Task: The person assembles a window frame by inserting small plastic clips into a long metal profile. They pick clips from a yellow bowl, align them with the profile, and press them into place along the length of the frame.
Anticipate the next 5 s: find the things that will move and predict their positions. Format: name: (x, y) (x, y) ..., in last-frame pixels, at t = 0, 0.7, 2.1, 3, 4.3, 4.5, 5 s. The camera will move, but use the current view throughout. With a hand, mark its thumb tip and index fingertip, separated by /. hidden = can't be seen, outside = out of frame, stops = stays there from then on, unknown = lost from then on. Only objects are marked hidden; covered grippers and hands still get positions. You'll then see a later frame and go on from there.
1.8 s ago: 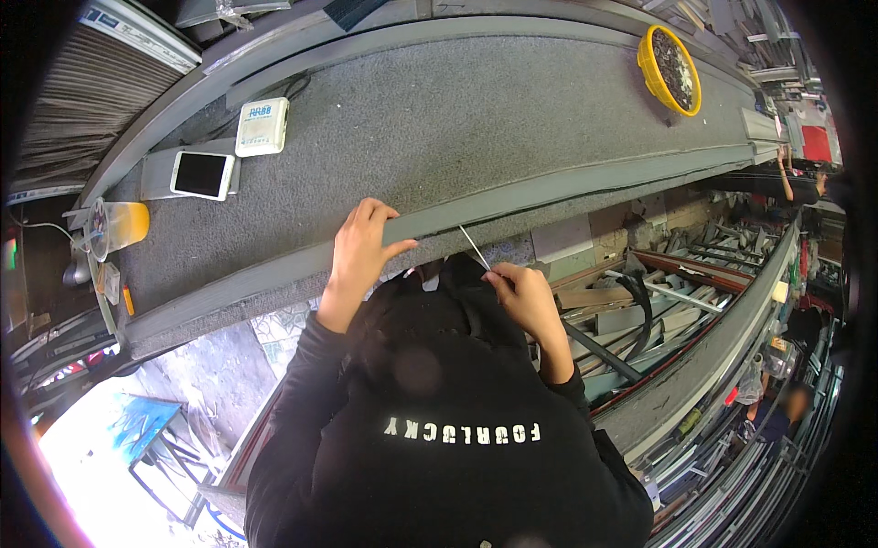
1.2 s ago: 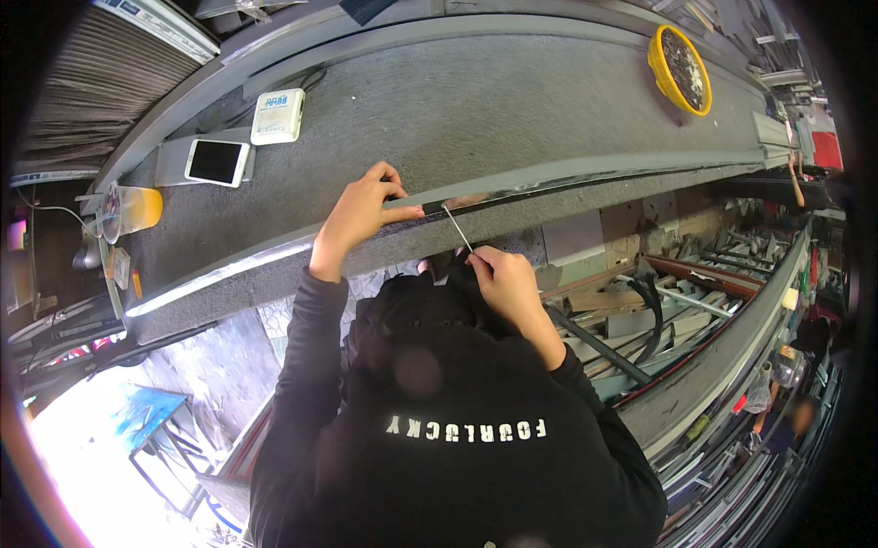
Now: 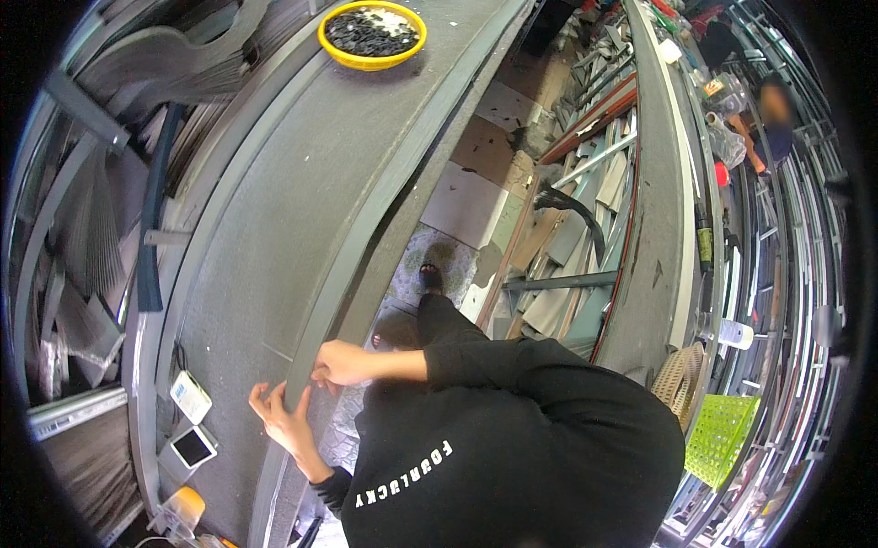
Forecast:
long gray pleated screen strip: (302, 364) (310, 345) stops
thin gray cord: hidden hidden (644, 64) (496, 58) (354, 138) (356, 125) (396, 34)
left hand: (307, 393)/(285, 388) (396, 146)/(389, 133) (553, 117)/(544, 103) (484, 120)/(492, 143) (344, 140)/(339, 143) (366, 130)/(348, 127) (370, 83)/(360, 78)
right hand: (316, 380)/(331, 387) (556, 24)/(549, 25) (651, 66)/(643, 72) (543, 39)/(544, 15) (361, 128)/(353, 139) (363, 117)/(359, 129) (423, 39)/(410, 45)

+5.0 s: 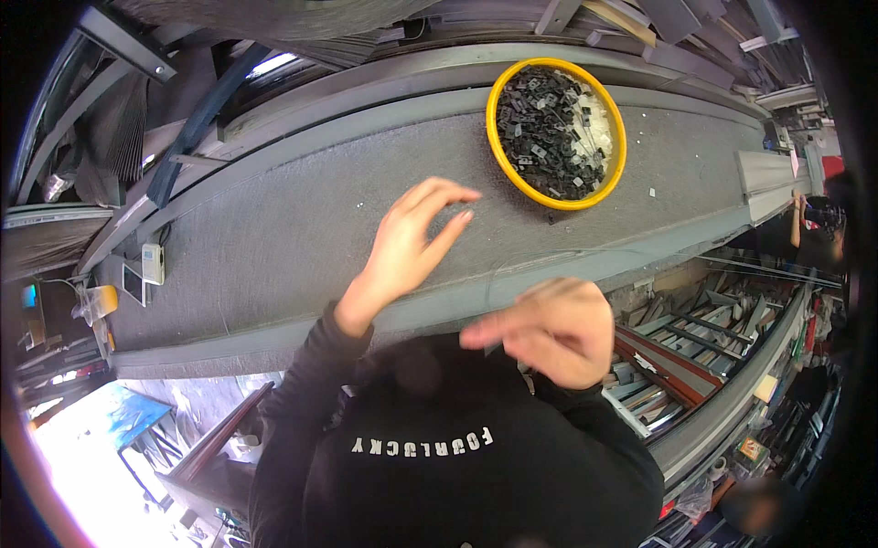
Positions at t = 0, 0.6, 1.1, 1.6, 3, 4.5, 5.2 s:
thin gray cord: (491, 288) (525, 272) (503, 266) (505, 254) (289, 313) (250, 324) (241, 350)
small black plastic clip: hidden hidden hidden (489, 152) (247, 314) (245, 317) (248, 357)
left hand: (469, 221)/(471, 199) (513, 137)/(508, 129) (515, 122)/(510, 110) (474, 143)/(495, 154) (241, 324)/(242, 310) (236, 320)/(254, 309) (235, 349)/(234, 345)
right hand: (493, 349)/(470, 337) (531, 259)/(518, 248) (513, 242)/(503, 233) (522, 222)/(512, 222) (242, 319)/(249, 319) (238, 323)/(252, 331) (243, 350)/(248, 356)

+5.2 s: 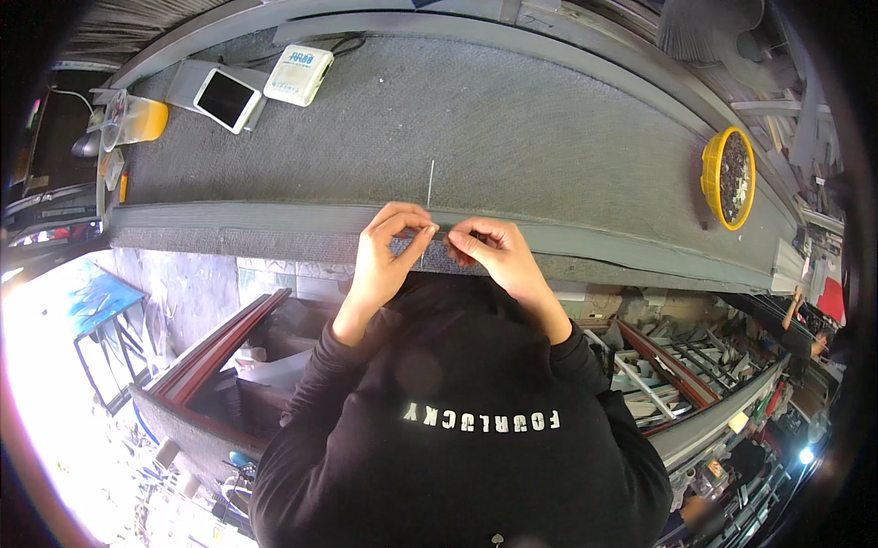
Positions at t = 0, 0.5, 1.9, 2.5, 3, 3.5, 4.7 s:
long metal needle: (431, 185) (431, 185) (431, 185) (431, 185) (431, 185) (431, 185) (408, 129)
thin gray cord: (443, 234) (428, 269) (429, 271) (428, 271) hidden hidden (398, 155)
small black plastic clip: (454, 247) (454, 279) (454, 284) (454, 282) hidden hidden hidden
left hand: (431, 231)/(429, 226) (425, 272)/(419, 269) (419, 278)/(418, 260) (419, 278)/(418, 260) (413, 276)/(409, 269) (296, 238)/(280, 240) (404, 170)/(400, 168)
right hand: (455, 236)/(449, 246) (435, 280)/(442, 274) (436, 287)/(445, 279) (435, 282)/(443, 277) (422, 282)/(434, 278) (398, 261)/(400, 253) (400, 135)/(408, 144)

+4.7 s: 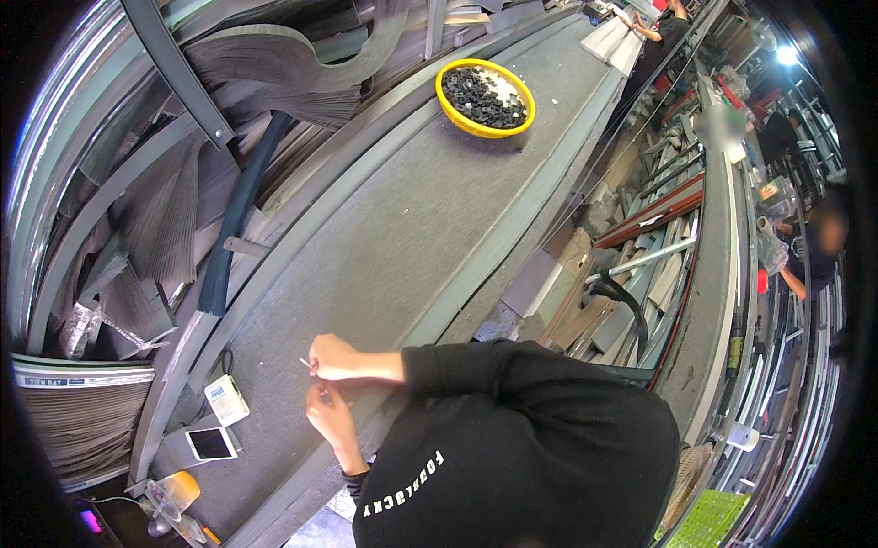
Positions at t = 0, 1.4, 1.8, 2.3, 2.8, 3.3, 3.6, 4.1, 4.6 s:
long metal needle: (307, 364) (490, 99) (481, 109) hidden hidden hidden hidden hidden hidden
thin gray cord: (321, 382) hidden hidden hidden (317, 376) hidden hidden hidden (344, 338)
left hand: (332, 386)/(330, 387) (308, 378)/(308, 373) (313, 384)/(316, 375) (316, 374)/(319, 367) (315, 388)/(314, 379) (335, 359)/(333, 345) (356, 331)/(347, 328) (354, 312)/(346, 314) (330, 334)/(340, 326)
right hand: (309, 371)/(319, 369) (501, 100)/(501, 92) (494, 93)/(493, 88) (501, 80)/(505, 78) (406, 202)/(402, 197) (350, 368)/(348, 378) (361, 336)/(356, 342) (352, 321)/(363, 333) (343, 335)/(359, 342)

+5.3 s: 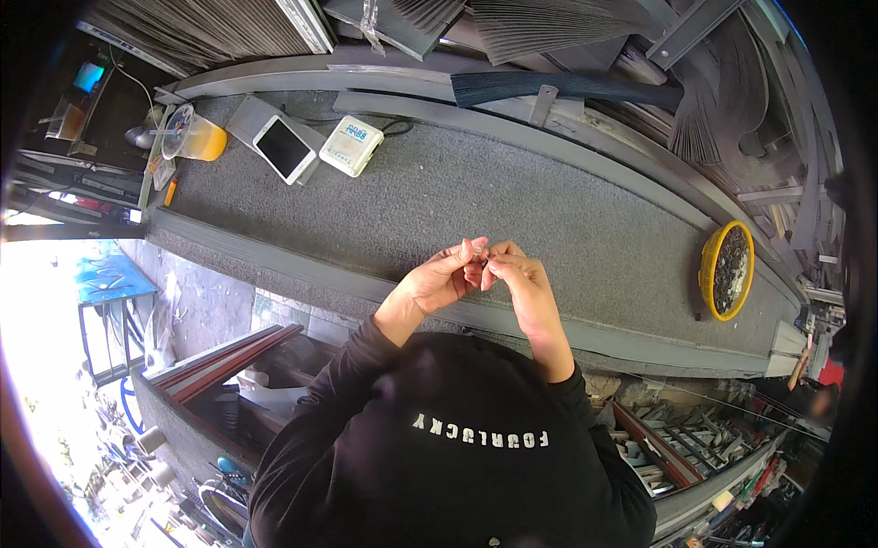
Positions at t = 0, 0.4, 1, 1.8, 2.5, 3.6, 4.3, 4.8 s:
thin gray cord: (484, 263) (482, 264) hidden hidden (472, 283) (469, 282) (481, 264) (483, 272)
small white plastic clip: (483, 260) (482, 261) hidden hidden hidden (446, 292) stops
left hand: (463, 241)/(485, 246) (467, 247)/(488, 248) (489, 248)/(497, 246) (498, 270)/(501, 237) (464, 275)/(472, 264) (452, 259)/(456, 250) (479, 261)/(480, 245) (471, 278)/(477, 281)
right hand: (493, 265)/(486, 286) (490, 265)/(486, 287) (493, 255)/(488, 242) (495, 248)/(495, 249) (489, 259)/(492, 272) (490, 276)/(492, 269) (492, 263)/(490, 262) (495, 268)/(492, 274)

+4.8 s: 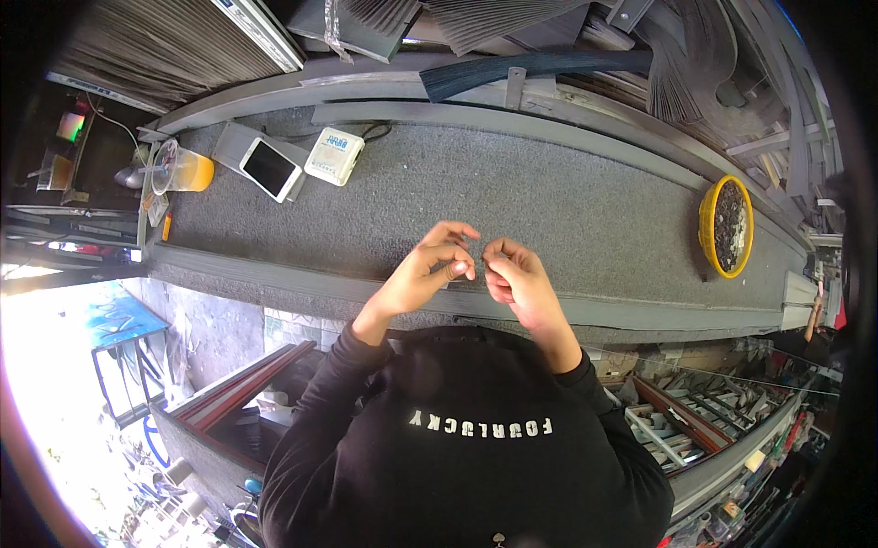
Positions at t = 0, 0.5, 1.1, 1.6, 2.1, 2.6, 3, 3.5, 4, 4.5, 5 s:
thin gray cord: (477, 260) (480, 260) (465, 281) (464, 265) (490, 268) (467, 269) (475, 267) (475, 280) (465, 271) (460, 276) (497, 352)
left hand: (467, 267)/(473, 270) (477, 264)/(481, 248) (448, 243)/(443, 242) (467, 250)/(468, 243) (482, 266)/(486, 252) (456, 251)/(474, 257) (475, 272)/(482, 257) (480, 283)/(470, 274) (453, 263)/(456, 266) (444, 238)/(451, 243) (478, 353)/(488, 336)
right hand: (489, 255)/(487, 261) (485, 260)/(483, 265) (488, 261)/(490, 265) (479, 256)/(483, 242) (490, 254)/(485, 261) (478, 267)/(485, 274) (475, 275)/(488, 284) (474, 285)/(485, 291) (475, 274)/(475, 276) (480, 274)/(476, 270) (514, 375)/(518, 379)

